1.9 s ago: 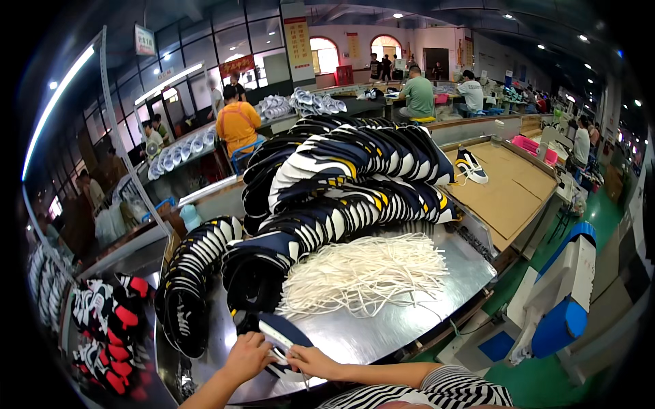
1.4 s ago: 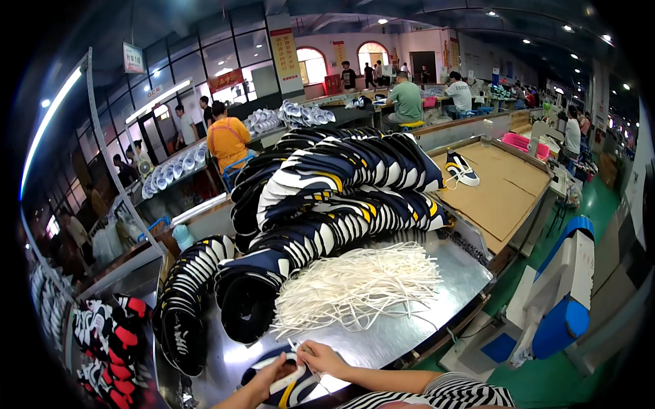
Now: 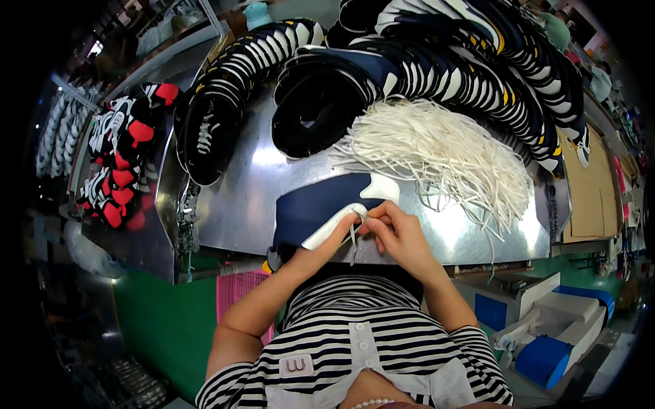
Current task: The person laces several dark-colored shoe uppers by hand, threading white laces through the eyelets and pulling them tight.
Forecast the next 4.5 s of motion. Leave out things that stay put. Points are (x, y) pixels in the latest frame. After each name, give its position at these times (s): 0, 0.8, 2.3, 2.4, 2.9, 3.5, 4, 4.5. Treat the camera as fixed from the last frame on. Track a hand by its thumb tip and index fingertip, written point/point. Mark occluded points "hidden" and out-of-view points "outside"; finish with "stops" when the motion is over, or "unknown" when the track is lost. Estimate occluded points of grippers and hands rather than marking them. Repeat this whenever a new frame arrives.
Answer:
navy and white shoe upper: (325, 208) (325, 200) (295, 122) (330, 175) (341, 205) (340, 204) (346, 206) (336, 210)
white shoelace: (352, 235) (353, 222) (355, 198) (384, 238) (375, 222) (368, 203) (375, 200) (374, 252)
small lacing hook tool: hidden hidden (403, 291) (420, 286) (389, 198) (388, 240) (406, 220) (423, 199)
left hand: (351, 219)/(356, 216) (345, 215)/(348, 207) (313, 174)/(309, 156) (333, 210)/(333, 194) (355, 226)/(349, 216) (359, 219)/(349, 216) (356, 235)/(361, 222) (342, 243)/(353, 231)
right hand: (369, 222)/(370, 222) (375, 199)/(383, 184) (403, 297)/(405, 291) (412, 291)/(411, 284) (371, 197)/(369, 193) (375, 237)/(377, 235) (366, 233)/(372, 221) (404, 210)/(414, 197)

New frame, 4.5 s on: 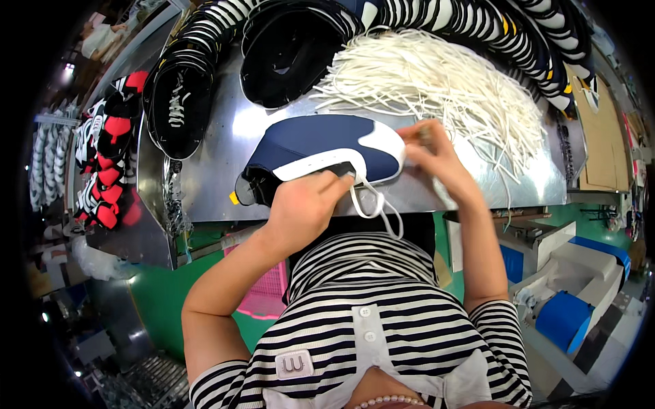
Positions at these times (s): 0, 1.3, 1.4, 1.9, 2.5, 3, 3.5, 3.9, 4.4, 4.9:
navy and white shoe upper: (322, 158) (344, 155) (350, 151) (354, 140) (344, 150) (344, 153) (344, 151) (341, 145) (348, 153) (347, 157)
white shoelace: (374, 202) (239, 167) (266, 149) (389, 169) (379, 185) (380, 188) (373, 182) (381, 182) (378, 169) (364, 162)
small lacing hook tool: (425, 136) (433, 148) (433, 149) (403, 155) (382, 153) (393, 161) hidden hidden hidden hidden
left hand: (335, 196)/(347, 181) (148, 181)/(146, 182) (208, 154)/(210, 152) (375, 145)/(373, 132) (363, 148)/(359, 158) (361, 158)/(358, 156) (348, 150)/(353, 167) (365, 156)/(362, 153) (349, 196)/(347, 188) (352, 185)/(336, 173)
right hand: (403, 150)/(414, 135) (404, 154)/(412, 143) (410, 148)/(416, 139) (382, 159)/(379, 146) (371, 159)/(378, 135) (384, 163)/(389, 157) (400, 146)/(401, 146) (375, 130)/(377, 124) (381, 123)/(382, 114) (375, 195)/(379, 178)

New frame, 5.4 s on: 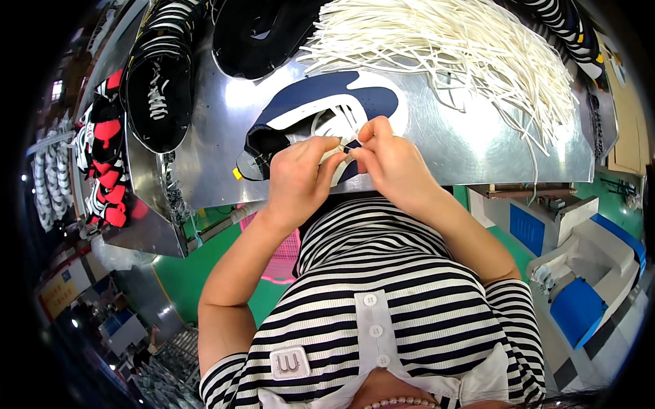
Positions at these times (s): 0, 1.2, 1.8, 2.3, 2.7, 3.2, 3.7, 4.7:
navy and white shoe upper: (325, 121) (342, 142) (328, 146) (333, 142) (324, 136) (330, 123) (324, 107) (340, 112)
white shoelace: (348, 123) (380, 183) (371, 166) (364, 165) (361, 149) (356, 128) (346, 123) (392, 100)
small lacing hook tool: hidden (390, 152) (376, 123) (393, 127) (406, 130) (420, 134) (418, 126) (413, 112)
left hand: (346, 158)/(338, 146) (358, 195)/(358, 188) (345, 150)/(322, 126) (341, 152)/(319, 129) (334, 154)/(324, 126) (322, 148)/(306, 113) (336, 135)/(326, 124) (370, 145)/(360, 125)
right hand: (355, 154)/(366, 139) (383, 149)/(375, 136) (354, 137)/(354, 126) (371, 154)/(373, 138) (347, 147)/(348, 130) (389, 141)/(404, 132) (384, 222)/(386, 214) (390, 112)/(392, 105)

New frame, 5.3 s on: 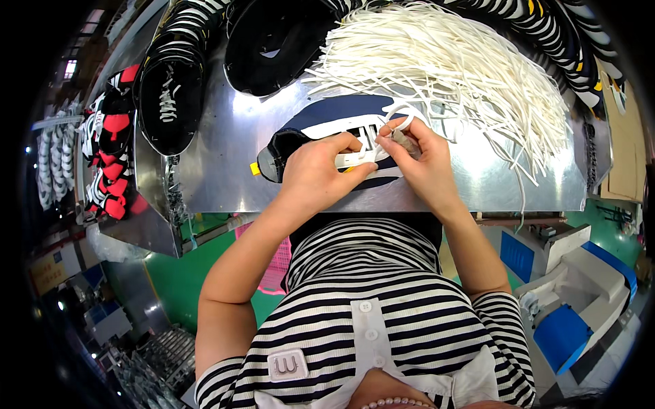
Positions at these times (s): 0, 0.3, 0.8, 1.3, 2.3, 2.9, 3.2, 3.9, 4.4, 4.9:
navy and white shoe upper: (340, 135) (343, 135) (354, 143) (352, 144) (341, 135) (345, 133) (344, 134) (347, 132) (337, 147) (332, 156)
white shoelace: (384, 128) (382, 132) (387, 145) (389, 146) (374, 156) (397, 114) (384, 133) (393, 134) (375, 183) (364, 194)
small lacing hook tool: (405, 142) (414, 155) (412, 157) (410, 158) (407, 189) (499, 117) (405, 152) (405, 174) (441, 180) (371, 158)
left hand: (369, 169)/(354, 153) (370, 165)/(351, 153) (381, 185)/(369, 174) (380, 179)/(365, 167) (356, 160)/(353, 149) (360, 155)/(355, 145) (369, 165)/(356, 147) (371, 166)/(354, 153) (353, 185)/(348, 179) (355, 190)/(352, 185)
right hand: (382, 142)/(384, 133) (392, 155)/(397, 143) (393, 173)/(397, 168) (408, 159)/(399, 130) (380, 194)/(380, 183) (443, 113)/(448, 99) (380, 146)/(385, 138) (393, 174)/(398, 169) (416, 182)/(423, 166) (360, 167)/(357, 155)

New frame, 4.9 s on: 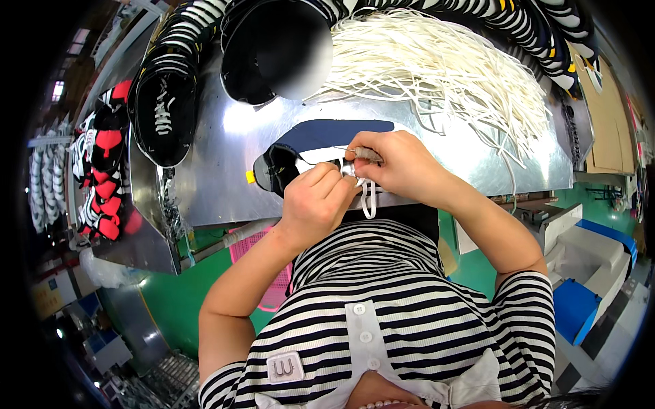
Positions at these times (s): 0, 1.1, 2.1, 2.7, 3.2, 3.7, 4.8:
navy and white shoe upper: (330, 155) (349, 163) (334, 165) (328, 166) (332, 164) (333, 158) (337, 153)
white shoelace: (363, 189) (400, 154) (365, 177) (352, 182) (356, 177) (346, 174) (358, 150)
small lacing hook tool: (367, 154) hidden (391, 166) (393, 152) (394, 142) (357, 171) (376, 168)
left hand: (354, 187)/(351, 181) (360, 201)/(358, 190) (350, 166)/(331, 141) (331, 170)/(322, 146) (343, 170)/(327, 136) (341, 171)/(333, 140) (340, 186)/(330, 169)
right hand: (358, 163)/(354, 153) (473, 60)/(463, 48) (374, 167)/(378, 159) (366, 165)/(364, 154) (380, 142)/(381, 127) (356, 171)/(347, 160) (350, 168)/(350, 172)

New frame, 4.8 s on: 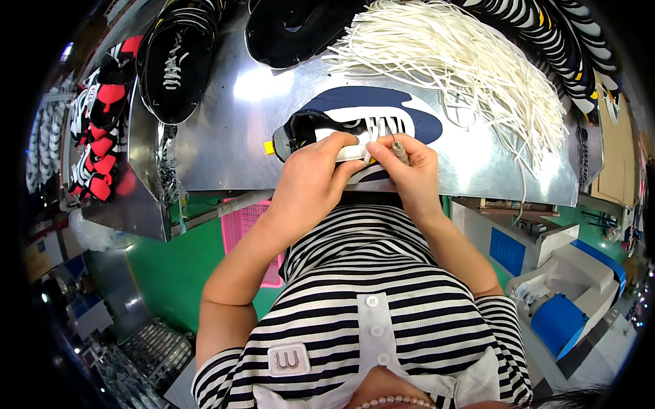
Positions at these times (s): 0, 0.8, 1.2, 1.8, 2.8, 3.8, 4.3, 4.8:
navy and white shoe upper: (356, 131) (357, 127) (356, 141) (350, 151) (173, 75) stops
navy and white shoe upper: (297, 27) (297, 27) (297, 27) (297, 27) (297, 27) (312, 108) (331, 116) (333, 120)
white shoelace: (377, 131) (379, 131) (381, 143) (385, 153) (172, 76) stops
white shoelace: hidden hidden hidden hidden (356, 32) (365, 142) (371, 144) (369, 160)
small lacing hook tool: (399, 151) (390, 160) (428, 123) (422, 115) (376, 39) (387, 120) (392, 122) (390, 141)
left hand: (360, 164)/(352, 145) (368, 168)/(369, 148) (368, 173)/(366, 155) (317, 194)/(285, 171) (246, 51)/(228, 48) (305, 113)/(293, 109) (337, 99)/(359, 121) (354, 126)/(357, 127)
right hand: (372, 147)/(371, 152) (381, 164)/(387, 162) (414, 129)/(415, 120) (418, 122)/(416, 109) (353, 39)/(365, 41) (365, 121)/(361, 125) (366, 119)/(363, 122) (367, 140)/(370, 140)

